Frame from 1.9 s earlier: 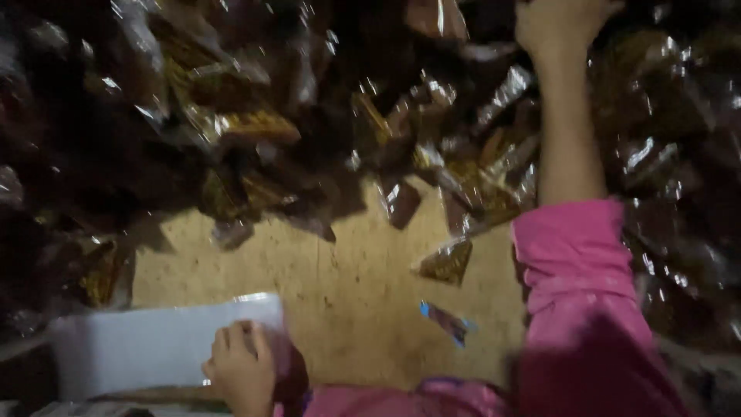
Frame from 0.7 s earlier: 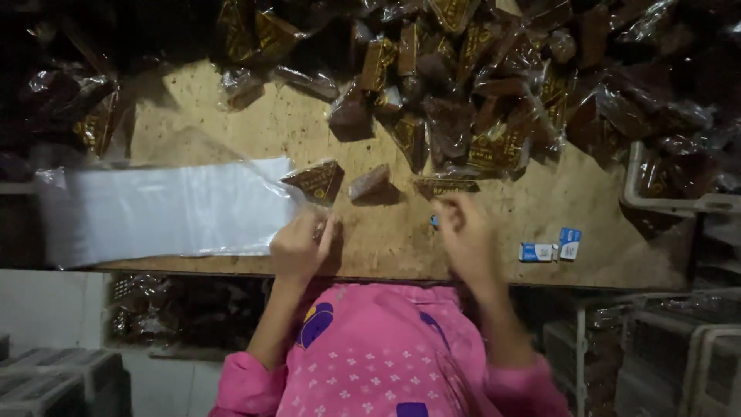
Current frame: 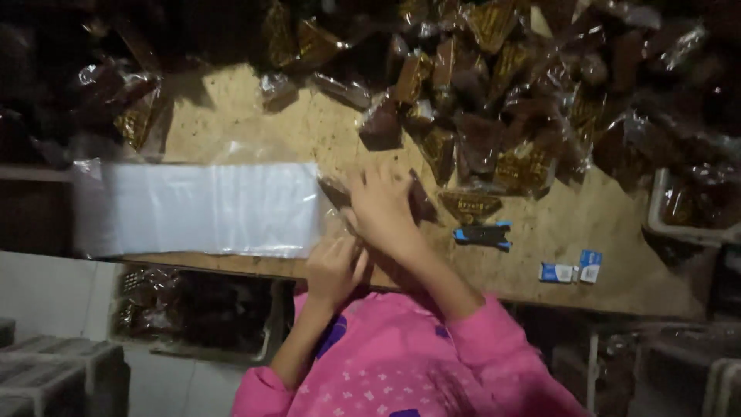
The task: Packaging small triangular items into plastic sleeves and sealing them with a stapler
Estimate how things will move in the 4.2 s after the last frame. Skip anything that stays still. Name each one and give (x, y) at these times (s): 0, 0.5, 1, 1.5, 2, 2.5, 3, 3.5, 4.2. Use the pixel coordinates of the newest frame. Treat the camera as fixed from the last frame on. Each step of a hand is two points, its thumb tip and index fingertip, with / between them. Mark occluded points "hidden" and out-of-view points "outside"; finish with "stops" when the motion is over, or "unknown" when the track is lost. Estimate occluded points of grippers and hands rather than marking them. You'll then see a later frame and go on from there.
clear plastic sleeve: (278, 180) (323, 169) (372, 178) (387, 162) (385, 186) (360, 173) (363, 198) (369, 184) (361, 174)
wrapped brown triangular packet: (337, 192) (408, 202) (432, 228) (434, 228) (406, 214) (393, 220) (380, 227) (388, 225) (389, 215)
wrapped brown triangular packet: (470, 206) (470, 206) (470, 206) (470, 206) (470, 206) (470, 206) (466, 186) (428, 210) (407, 249)
wrapped brown triangular packet: (380, 124) (380, 124) (380, 124) (380, 124) (380, 124) (380, 124) (421, 119) hidden hidden
left hand: (368, 241)/(356, 244) (388, 241)/(380, 235) (372, 240)/(375, 218) (357, 243)/(356, 234) (397, 250)/(392, 245) (415, 234)/(405, 216) (404, 133)/(406, 107) (418, 235)/(386, 183) (415, 277)/(419, 216)
right hand: (348, 209)/(353, 171) (396, 223)/(418, 184) (415, 246)/(438, 199) (420, 251)/(445, 206) (406, 223)/(415, 213) (448, 233)/(443, 218) (483, 205)/(482, 177) (429, 223)/(453, 186) (414, 265)/(419, 212)

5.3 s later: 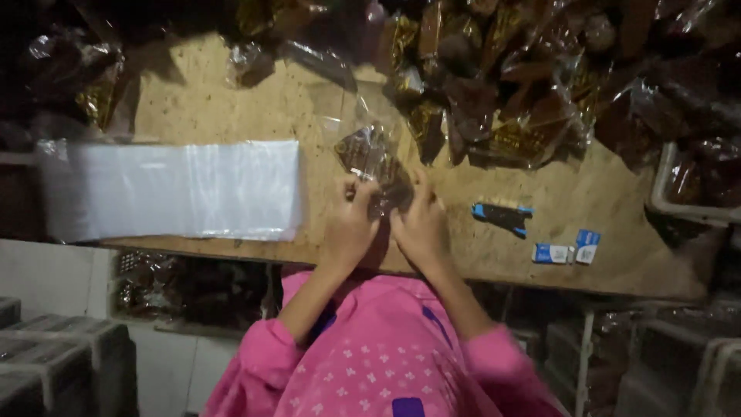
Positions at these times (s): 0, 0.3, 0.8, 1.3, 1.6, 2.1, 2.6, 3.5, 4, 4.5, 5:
clear plastic sleeve: (361, 145) (354, 156) (365, 165) (344, 151) (338, 146) (345, 148) (341, 139) (341, 137) (343, 148) stops
wrapped brown triangular packet: (359, 151) (351, 156) hidden hidden hidden hidden hidden (330, 146) (332, 157) hidden hidden
wrapped brown triangular packet: (384, 180) (376, 176) (391, 177) hidden hidden hidden hidden (364, 161) (368, 170) hidden hidden
wrapped brown triangular packet: (426, 130) (426, 130) (426, 130) (433, 131) (433, 173) (450, 137) (423, 155) (390, 187) (396, 190) hidden hidden
left hand: (377, 211)/(375, 194) (374, 212)/(370, 220) (392, 179)/(374, 153) (407, 195)/(400, 158) (397, 192)/(392, 159) (391, 190)/(388, 162) (379, 179)/(383, 147) (394, 222)/(392, 217) (403, 223)/(401, 221) (393, 198)/(384, 159) (400, 203)/(387, 150)
right hand: (395, 215)/(420, 177) (421, 211)/(436, 197) (405, 210)/(412, 213) (414, 150)/(441, 124) (421, 186)/(440, 167) (443, 122)/(481, 124) (403, 168)/(444, 132) (404, 202)/(409, 188) (420, 227)/(415, 206) (405, 219)/(406, 203) (473, 186)/(493, 192)

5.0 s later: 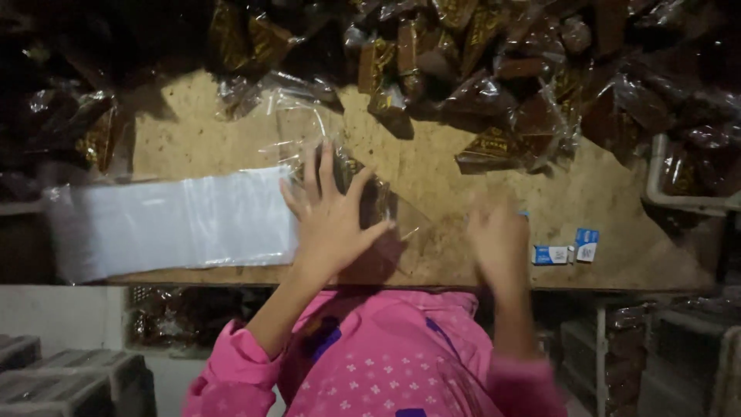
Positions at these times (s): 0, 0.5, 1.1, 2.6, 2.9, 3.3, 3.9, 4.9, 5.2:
clear plastic sleeve: (330, 168) (353, 186) (340, 175) (343, 146) (351, 148) (386, 170) (359, 172) (341, 178) (342, 179)
wrapped brown triangular packet: hidden hidden (317, 169) (322, 114) (332, 110) (337, 141) (315, 142) (286, 140) (286, 140)
wrapped brown triangular packet: (490, 151) (486, 157) (439, 183) (361, 182) hidden hidden hidden hidden hidden
left hand: (393, 214)/(375, 163) (400, 116)/(399, 99) (417, 252)/(395, 201) (373, 217)/(361, 198) (369, 205)/(368, 199) (311, 160)/(294, 151) (294, 101)/(276, 112) (386, 197)/(369, 155) (389, 196)/(372, 151)
right hand: (464, 191)/(485, 194) (448, 170)/(455, 138) (414, 204)/(449, 172) (405, 216)/(415, 199) (395, 223)/(412, 198) (480, 195)/(482, 196) (436, 195)/(424, 205) (412, 227)/(392, 211) (459, 141)/(448, 104)

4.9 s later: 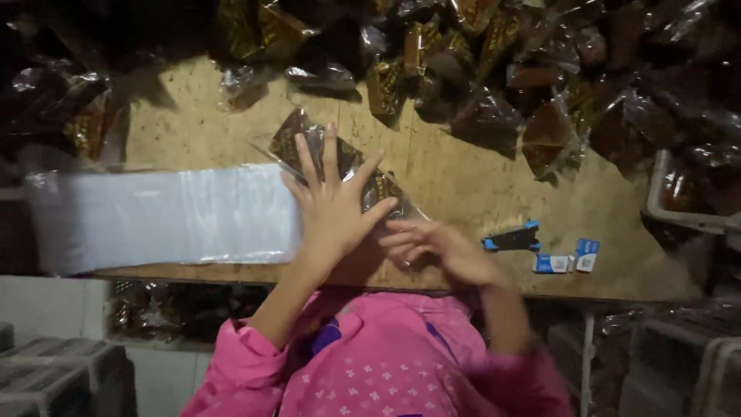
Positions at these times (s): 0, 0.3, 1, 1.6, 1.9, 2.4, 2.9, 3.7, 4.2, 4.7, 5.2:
clear plastic sleeve: (347, 180) (350, 181) (356, 182) (351, 166) (343, 164) (331, 146) (333, 149) (346, 163) (352, 170) (343, 174) (420, 254)
wrapped brown triangular packet: (295, 139) (296, 138) (300, 134) hidden hidden hidden (283, 93) (289, 116) (298, 109) (294, 129) hidden
wrapped brown triangular packet: (486, 120) (482, 110) (484, 132) (487, 153) (494, 211) stops
wrapped brown triangular packet: (551, 141) (551, 141) (561, 120) (514, 146) (506, 139) (430, 185) (396, 240) (400, 213) (393, 218) hidden hidden
left hand: (397, 202)/(381, 158) (400, 201)/(384, 154) (401, 198)/(383, 153) (387, 184)/(370, 137) (380, 181)/(366, 133) (395, 223)/(372, 172) (379, 242)/(377, 234) (422, 249)/(409, 244) (463, 279)/(459, 269) (410, 225)/(406, 190) (461, 302)/(473, 213)
right hand: (420, 234)/(399, 215) (470, 147)/(461, 109) (517, 116)/(561, 105) (450, 157)/(511, 117) (460, 142)/(532, 107) (405, 205)/(452, 160) (400, 277)/(386, 221) (426, 224)/(418, 207) (419, 240)/(420, 221) (405, 236)/(404, 220) (538, 269)/(500, 250)

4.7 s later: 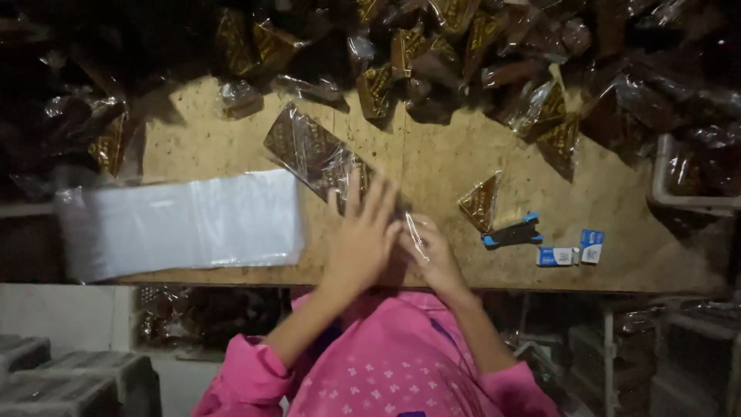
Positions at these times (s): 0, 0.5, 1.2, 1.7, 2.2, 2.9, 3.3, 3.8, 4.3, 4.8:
clear plastic sleeve: (338, 174) (409, 244) (410, 267) (433, 288) (437, 264) (441, 261) (443, 253) (440, 253) (449, 248) (431, 239)
blue and black stapler: (513, 234) (513, 234) (513, 234) (513, 234) (513, 234) (513, 234) (513, 234) (504, 233) (560, 247) (535, 310)
left hand: (401, 218)/(396, 184) (449, 288)/(454, 199) (450, 290)/(445, 276) (442, 319)/(430, 289) (417, 283)/(404, 292) (461, 294)/(449, 260) (470, 273)/(450, 248) (459, 279)/(438, 283) (469, 269)/(457, 273) (470, 283)/(458, 280)
right hand: (403, 233)/(403, 217) (526, 253)/(489, 237) (508, 274)/(518, 284) (474, 313)/(484, 290) (463, 298)/(515, 230) (463, 285)/(464, 275) (463, 245)/(459, 277) (509, 249)/(500, 222) (636, 226)/(572, 228) (537, 323)/(528, 307)

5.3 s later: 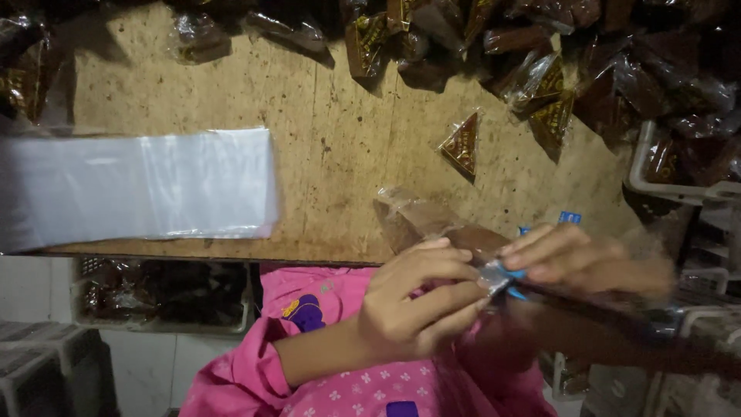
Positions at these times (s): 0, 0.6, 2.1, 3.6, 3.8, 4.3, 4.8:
clear plastic sleeve: (440, 232) (443, 231) (449, 242) hidden hidden (443, 269) hidden
blue and black stapler: (573, 299) (566, 307) (426, 136) (392, 195) (396, 202) (396, 284) (394, 234)
left hand: (483, 301)/(485, 288) (495, 302)/(498, 294) (454, 298)/(456, 295) (384, 208)/(388, 219) (392, 216)/(387, 225) (409, 270)/(406, 259) (382, 222)/(385, 265)
right hand: (599, 319)/(540, 290) (584, 324)/(561, 300) (456, 315)/(481, 240) (402, 223)/(400, 207) (411, 232)/(405, 216) (467, 247)/(443, 245) (477, 223)/(479, 204)

